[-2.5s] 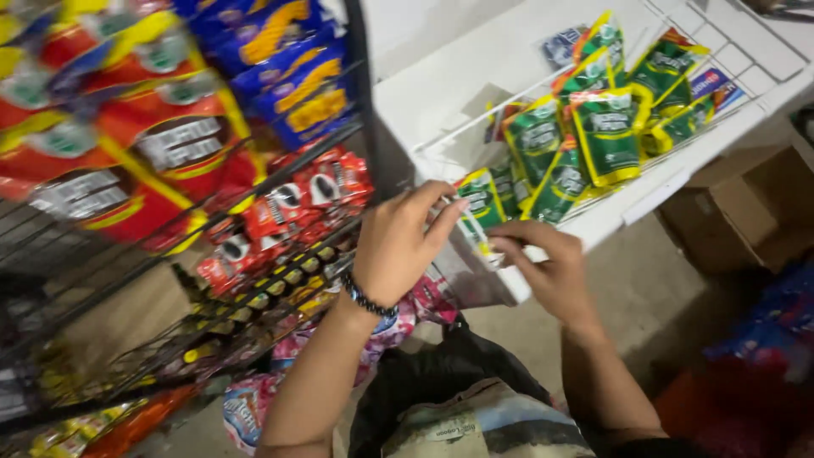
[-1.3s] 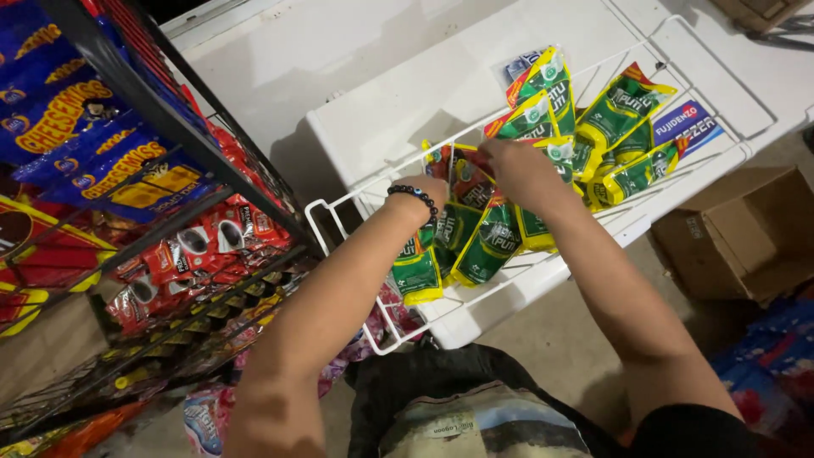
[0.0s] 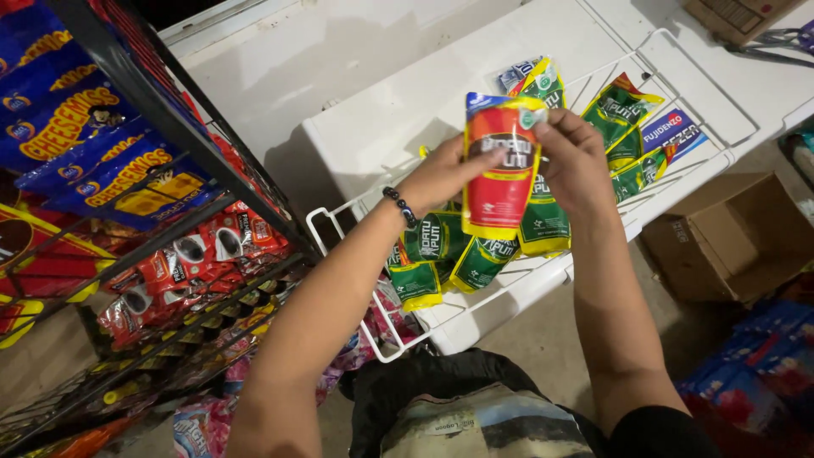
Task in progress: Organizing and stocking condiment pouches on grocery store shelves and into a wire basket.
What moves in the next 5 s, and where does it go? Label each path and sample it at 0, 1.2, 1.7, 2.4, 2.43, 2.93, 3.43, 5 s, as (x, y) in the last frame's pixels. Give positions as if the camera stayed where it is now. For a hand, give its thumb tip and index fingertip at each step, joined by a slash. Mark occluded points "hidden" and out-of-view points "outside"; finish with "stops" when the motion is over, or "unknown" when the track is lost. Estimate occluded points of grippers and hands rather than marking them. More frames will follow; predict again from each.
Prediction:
red Datu Puti soy sauce pouch: (501, 165) (383, 74) (409, 94) (413, 110) (411, 107) (430, 108) (234, 202) outside
left hand: (501, 155)/(503, 142) (412, 90)/(402, 79) (444, 101)/(434, 92) (431, 97)/(424, 88) (421, 93)/(416, 84) (409, 91)/(394, 62) (111, 206)/(161, 171) outside
right hand: (542, 126)/(540, 114) (458, 100)/(446, 108) (468, 97)/(464, 104) (466, 97)/(451, 111) (466, 96)/(454, 110) (486, 83)/(472, 88) (376, 191)/(358, 193) unknown

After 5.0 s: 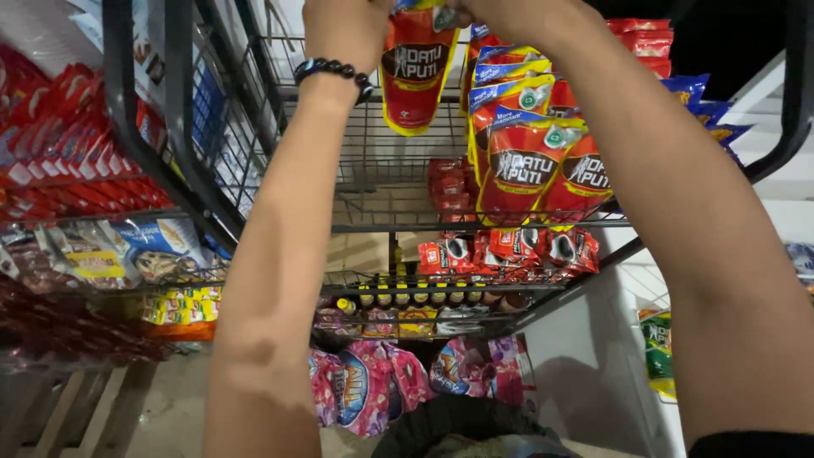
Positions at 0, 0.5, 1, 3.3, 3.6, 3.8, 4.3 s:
red Datu Puti soy sauce pouch: (417, 66) (437, 49) (435, 42) (467, 69) (467, 69) hidden hidden

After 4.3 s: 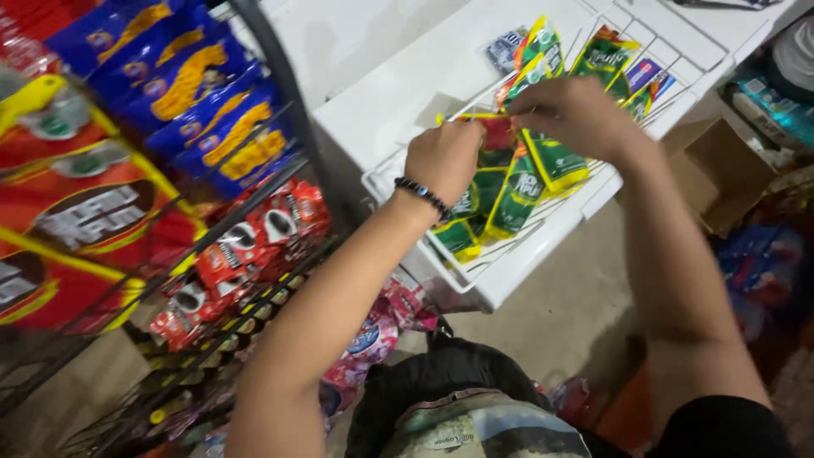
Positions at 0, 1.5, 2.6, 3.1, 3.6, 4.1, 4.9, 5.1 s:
red Datu Puti soy sauce pouch: (493, 132) (478, 134) (498, 110) (495, 116) (454, 109) (388, 241) (180, 325) (77, 388)
left hand: (473, 141)/(474, 143) (495, 153)/(493, 158) (516, 129)/(505, 93) (498, 81)/(500, 81) (468, 101)/(464, 86) (409, 251)/(372, 231) outside/(39, 401) outside
right hand: (519, 122)/(513, 111) (511, 139)/(512, 133) (525, 113)/(524, 104) (544, 82)/(539, 67) (531, 179)/(517, 165) (421, 243)/(416, 236) (272, 329)/(276, 325) (236, 361)/(220, 350)

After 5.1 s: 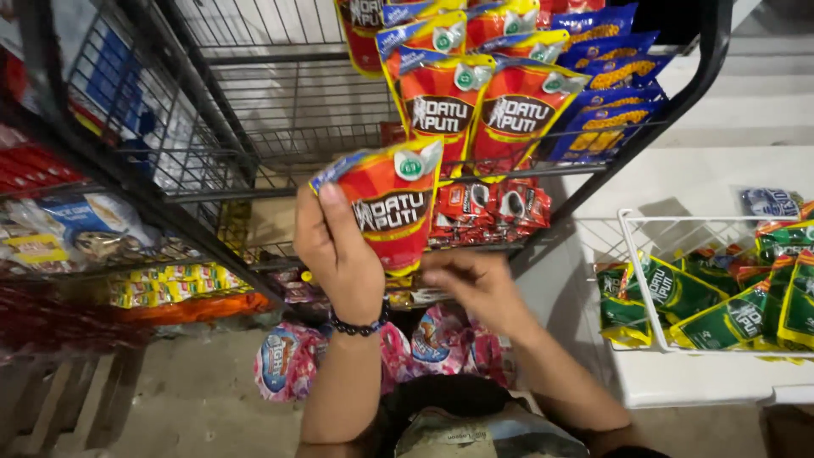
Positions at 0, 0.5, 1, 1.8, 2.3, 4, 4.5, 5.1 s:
red Datu Puti soy sauce pouch: (385, 206) (367, 127) (327, 40) (363, 10) (392, 7) (401, 8) hidden hidden
left hand: (327, 189)/(351, 171) (295, 89)/(321, 103) outside outside outside (370, 29)/(366, 21) (412, 17)/outside (730, 294)/(708, 268)
right hand: (434, 273)/(426, 259) (403, 69)/(406, 26) outside outside outside unknown

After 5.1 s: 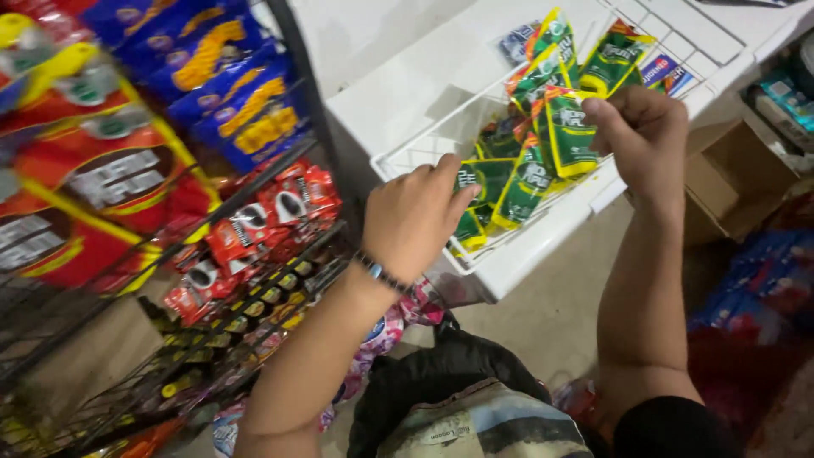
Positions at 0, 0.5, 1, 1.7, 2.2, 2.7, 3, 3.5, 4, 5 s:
green Datu Puti vinegar pouch: (571, 131) (562, 131) (556, 132) (603, 74) (443, 175) (313, 286) (318, 345) (256, 375) (283, 345) (180, 344)
left hand: (476, 190)/(452, 172) (541, 143)/(526, 141) (547, 135)/(535, 94) (573, 78)/(576, 60) (424, 177)/(422, 151) (291, 303)/(277, 279) (318, 342)/(289, 330) (258, 379)/(209, 361) (264, 355)/(220, 331) (96, 392)/(102, 365)
right hand: (592, 106)/(596, 120) (596, 107)/(594, 98) (573, 110)/(581, 86) (625, 66)/(596, 54) (469, 214)/(463, 143) (428, 283)/(421, 272) (354, 287)/(337, 280) (292, 314)/(279, 311) (308, 305)/(298, 302) (261, 309)/(265, 305)

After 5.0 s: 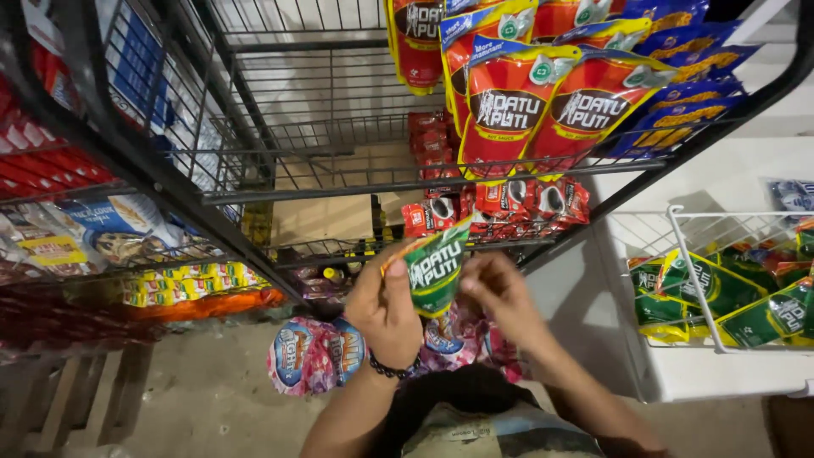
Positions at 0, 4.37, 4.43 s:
green Datu Puti vinegar pouch: (434, 268) (399, 61) (399, 61)
left hand: (397, 262)/(404, 245) (373, 65)/(334, 1) (387, 65)/(351, 12)

